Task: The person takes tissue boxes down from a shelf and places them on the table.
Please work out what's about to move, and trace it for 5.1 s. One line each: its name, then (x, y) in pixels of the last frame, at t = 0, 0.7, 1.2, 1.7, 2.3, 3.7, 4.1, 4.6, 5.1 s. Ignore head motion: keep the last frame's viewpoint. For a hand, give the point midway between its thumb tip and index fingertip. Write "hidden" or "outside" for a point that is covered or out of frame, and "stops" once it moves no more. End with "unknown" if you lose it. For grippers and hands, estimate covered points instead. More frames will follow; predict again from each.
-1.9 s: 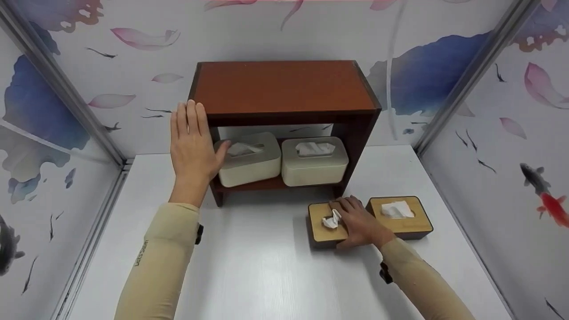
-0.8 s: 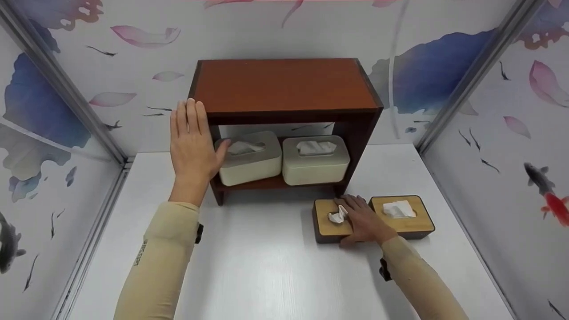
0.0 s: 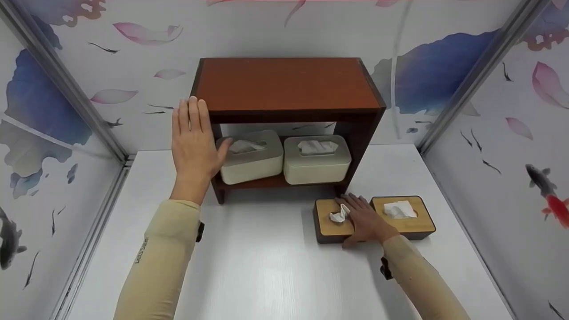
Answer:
right hand: (342, 222) (340, 216) (325, 220) (308, 215) (303, 194) (309, 156) stops

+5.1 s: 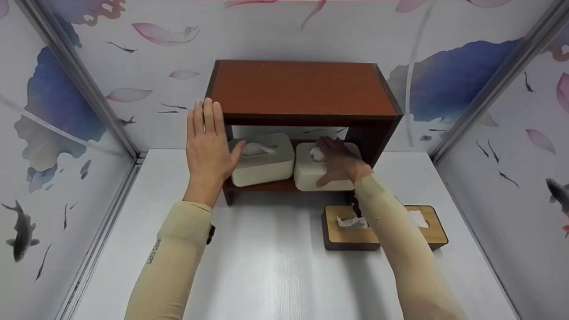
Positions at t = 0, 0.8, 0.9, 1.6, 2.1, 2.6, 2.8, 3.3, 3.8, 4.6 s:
cream tissue box: (327, 166) (328, 168) (328, 169) (329, 174) (330, 179) (330, 186) (329, 189) (320, 198) (307, 208) (292, 218)
right hand: (320, 164) (320, 165) (320, 166) (320, 172) (322, 176) (322, 183) (319, 186) (310, 196) (297, 205) (282, 216)

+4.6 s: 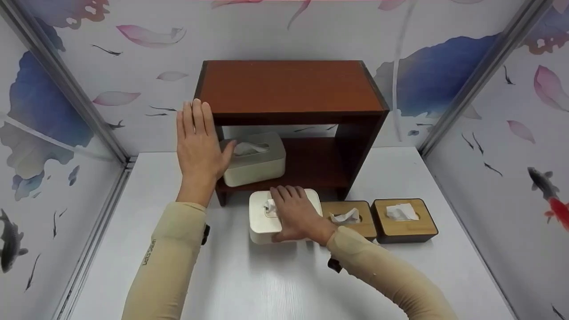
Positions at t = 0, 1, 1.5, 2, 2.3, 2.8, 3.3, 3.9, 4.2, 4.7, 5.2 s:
right hand: (276, 214) (275, 221) (276, 221) (275, 221) (276, 222) (283, 215) (310, 198) (339, 175) (352, 169) (370, 164) (382, 145)

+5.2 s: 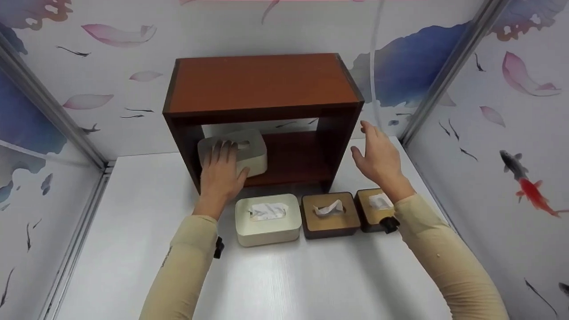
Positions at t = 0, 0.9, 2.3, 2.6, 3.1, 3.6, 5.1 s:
cream tissue box: (233, 156) (235, 156) (235, 153) (235, 152) (236, 156) (237, 159) (234, 184)
left hand: (247, 157) (259, 146) stops
right hand: (360, 137) (359, 118) (351, 112) (348, 114) (345, 115) (351, 114) unknown

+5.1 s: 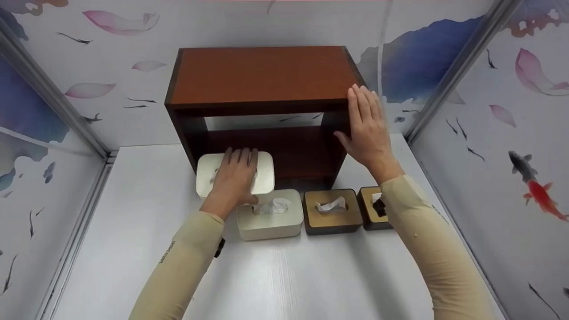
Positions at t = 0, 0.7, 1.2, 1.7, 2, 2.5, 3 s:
cream tissue box: (235, 177) (218, 196) (196, 204) (180, 216) (183, 219) (190, 223) hidden
left hand: (262, 176) (248, 195) (226, 203) (210, 213) (211, 217) (216, 219) unknown

